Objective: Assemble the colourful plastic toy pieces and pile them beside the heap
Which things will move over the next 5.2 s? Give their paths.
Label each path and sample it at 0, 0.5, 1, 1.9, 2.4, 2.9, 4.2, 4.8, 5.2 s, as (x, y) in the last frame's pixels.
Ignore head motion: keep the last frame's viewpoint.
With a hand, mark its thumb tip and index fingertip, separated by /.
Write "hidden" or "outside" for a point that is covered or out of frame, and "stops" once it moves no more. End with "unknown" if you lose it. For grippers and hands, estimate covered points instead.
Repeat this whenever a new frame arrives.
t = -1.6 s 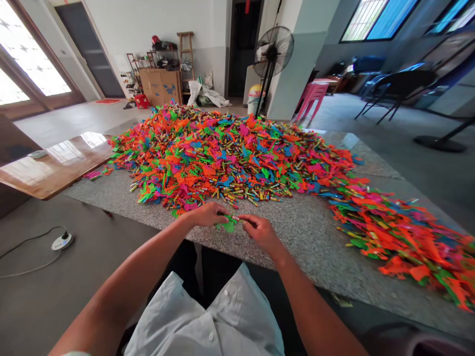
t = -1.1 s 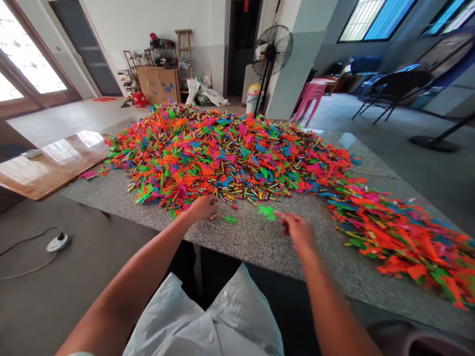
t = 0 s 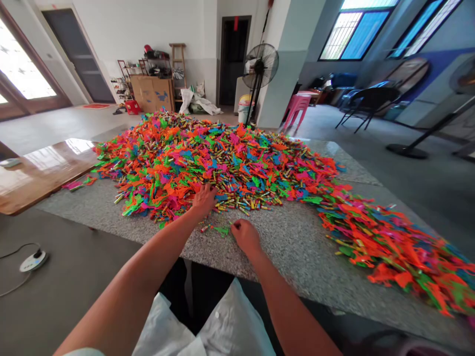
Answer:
blue and orange plastic toy piece: hidden (221, 194) (225, 212) (224, 217) (238, 224) hidden hidden hidden hidden
small dark pink tube: (237, 225) (245, 218) (233, 219) (233, 222) (250, 226) hidden hidden hidden hidden
small shiny tube: hidden hidden hidden hidden hidden hidden (226, 213) (221, 217) (220, 222)
left hand: (217, 199)/(218, 191) (223, 200)/(220, 199) (228, 216)/(226, 222) (227, 223)/(226, 232) (227, 226)/(227, 224) (203, 203)/(205, 197) (208, 214)/(204, 208) (209, 216)/(206, 209) (211, 217)/(208, 208)
right hand: (234, 225)/(234, 228) (242, 218)/(245, 219) (237, 220)/(236, 219) (236, 222)/(236, 223) (253, 224)/(253, 225) (259, 216)/(257, 212) (221, 216)/(223, 213) (220, 223)/(215, 219) (220, 226)/(215, 221)

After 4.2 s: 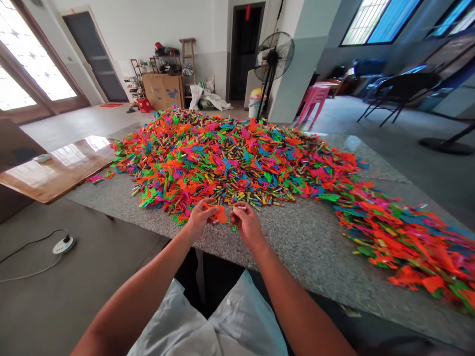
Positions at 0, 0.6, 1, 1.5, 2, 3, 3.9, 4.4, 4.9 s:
orange plastic toy piece: (220, 214) (219, 216) (220, 218) (224, 227) hidden hidden hidden hidden hidden
small shiny tube: (237, 207) (232, 210) (231, 215) (236, 227) hidden hidden hidden hidden hidden
small foil tube: hidden hidden hidden hidden hidden (229, 209) (235, 212) (237, 213) (240, 209)
left hand: (220, 206)/(215, 201) (221, 209)/(217, 202) (223, 210)/(220, 202) (230, 218)/(225, 210) (192, 192)/(191, 182) (221, 205)/(217, 202) (225, 204)/(218, 203) stops
right hand: (233, 209)/(235, 207) (231, 216)/(227, 212) (232, 218)/(226, 214) (236, 231)/(230, 227) (302, 201)/(297, 200) (229, 209)/(228, 209) (238, 211)/(235, 212) (238, 213)/(235, 215) (242, 210)/(238, 211)

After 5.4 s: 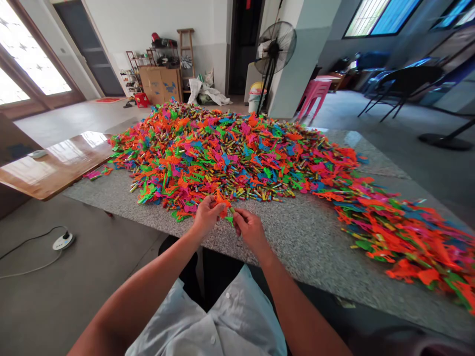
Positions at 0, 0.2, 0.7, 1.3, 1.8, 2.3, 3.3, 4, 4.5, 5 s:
orange and green plastic toy piece: hidden hidden hidden hidden (195, 197) (210, 197) (214, 199) (214, 201) (215, 201) (218, 202)
small metallic tube: hidden hidden (211, 216) (211, 216) (207, 220) (213, 210) (216, 211) (215, 211) (216, 212) (223, 211)
left hand: (227, 203)/(221, 202) (227, 207)/(223, 204) (189, 185)/(182, 174) unknown
right hand: (234, 212)/(230, 212) (236, 217)/(234, 222) (274, 204)/(273, 206) (213, 219)/(211, 213) (209, 216)/(208, 212) (214, 210)/(214, 212) (220, 211)/(220, 212) (218, 212)/(218, 213) (218, 213)/(218, 214) (225, 209)/(225, 208)

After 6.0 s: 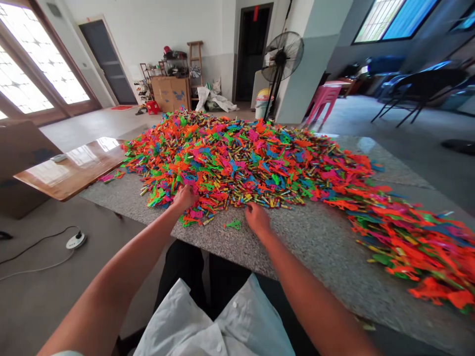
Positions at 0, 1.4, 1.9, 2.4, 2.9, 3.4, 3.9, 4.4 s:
pink plastic toy piece: (191, 187) (212, 203) (219, 207) (221, 208) (224, 213) (307, 211) (379, 201) (379, 201)
small striped tube: hidden (234, 207) (233, 211) (232, 214) (233, 215) (320, 217) hidden hidden
small gold tube: hidden hidden hidden hidden hidden (242, 212) (242, 211) (232, 207)
left hand: (199, 195)/(193, 191) (222, 210)/(216, 214) (228, 209)/(225, 220) (227, 211)/(224, 226) (231, 219)/(225, 231) (211, 197)/(210, 192) (207, 191)/(206, 186) (219, 207)/(216, 210)
right hand: (246, 210)/(244, 207) (236, 207)/(234, 207) (236, 210)/(235, 212) (236, 209)/(236, 214) (235, 209)/(236, 215) (320, 212)/(318, 214) (246, 215)/(244, 213) (232, 211)/(233, 212)

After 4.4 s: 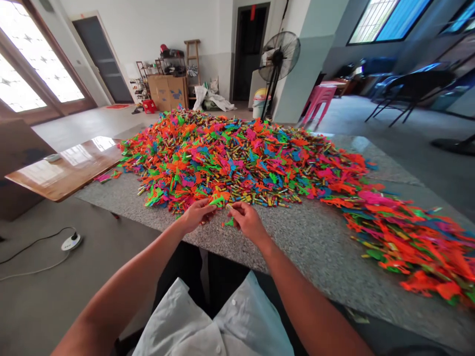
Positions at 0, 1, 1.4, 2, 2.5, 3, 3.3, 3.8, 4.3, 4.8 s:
lime green and orange plastic toy piece: (218, 201) (217, 203) (218, 202) (220, 201) (221, 204) (294, 199) hidden hidden hidden hidden
small gold tube: (229, 206) (226, 213) (230, 213) (231, 216) (233, 218) (304, 204) hidden hidden hidden hidden
blue and pink plastic toy piece: hidden hidden hidden hidden hidden hidden hidden hidden (194, 178) (220, 210)
small yellow tube: hidden hidden hidden hidden hidden hidden hidden hidden (223, 188) (229, 204)
left hand: (217, 206)/(214, 209) (221, 208)/(221, 207) (223, 204)/(222, 209) (224, 204)/(225, 210) (227, 206)/(227, 211) (216, 196)/(215, 194) (208, 191)/(203, 185) (207, 190)/(203, 182) (203, 176)/(201, 178) (225, 212)/(224, 210)
right hand: (229, 209)/(231, 211) (228, 214)/(227, 214) (231, 214)/(231, 215) (232, 217)/(230, 218) (232, 221)/(231, 222) (300, 204)/(301, 208) (282, 195)/(279, 196) (215, 191)/(218, 190) (221, 189)/(221, 192) (232, 206)/(230, 205)

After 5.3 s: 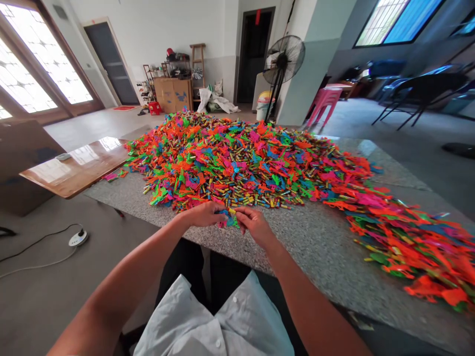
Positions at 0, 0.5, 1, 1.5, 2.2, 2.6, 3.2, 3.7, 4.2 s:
blue and pink plastic toy piece: (226, 216) (226, 217) (225, 219) (250, 231) hidden hidden hidden hidden hidden
small yellow tube: (233, 212) (233, 213) (233, 215) (261, 228) hidden hidden hidden hidden hidden
orange and blue plastic toy piece: hidden hidden hidden hidden (203, 178) (204, 181) (222, 202) (228, 208) (233, 215)
small yellow tube: hidden hidden hidden hidden hidden hidden (237, 204) (242, 208) (246, 211)
left hand: (230, 220)/(226, 225) (229, 220)/(223, 226) (227, 223)/(222, 227) (221, 211)/(222, 210) (206, 185)/(201, 177) (214, 183)/(207, 187) (231, 204)/(229, 207) (237, 213)/(233, 218) (244, 222)/(239, 225)
right hand: (236, 214)/(232, 212) (237, 214)/(233, 211) (236, 219)/(233, 215) (265, 226)/(263, 226) (248, 206)/(246, 199) (247, 205)/(246, 205) (241, 205)/(240, 203) (242, 203)/(243, 209) (245, 203)/(244, 210)

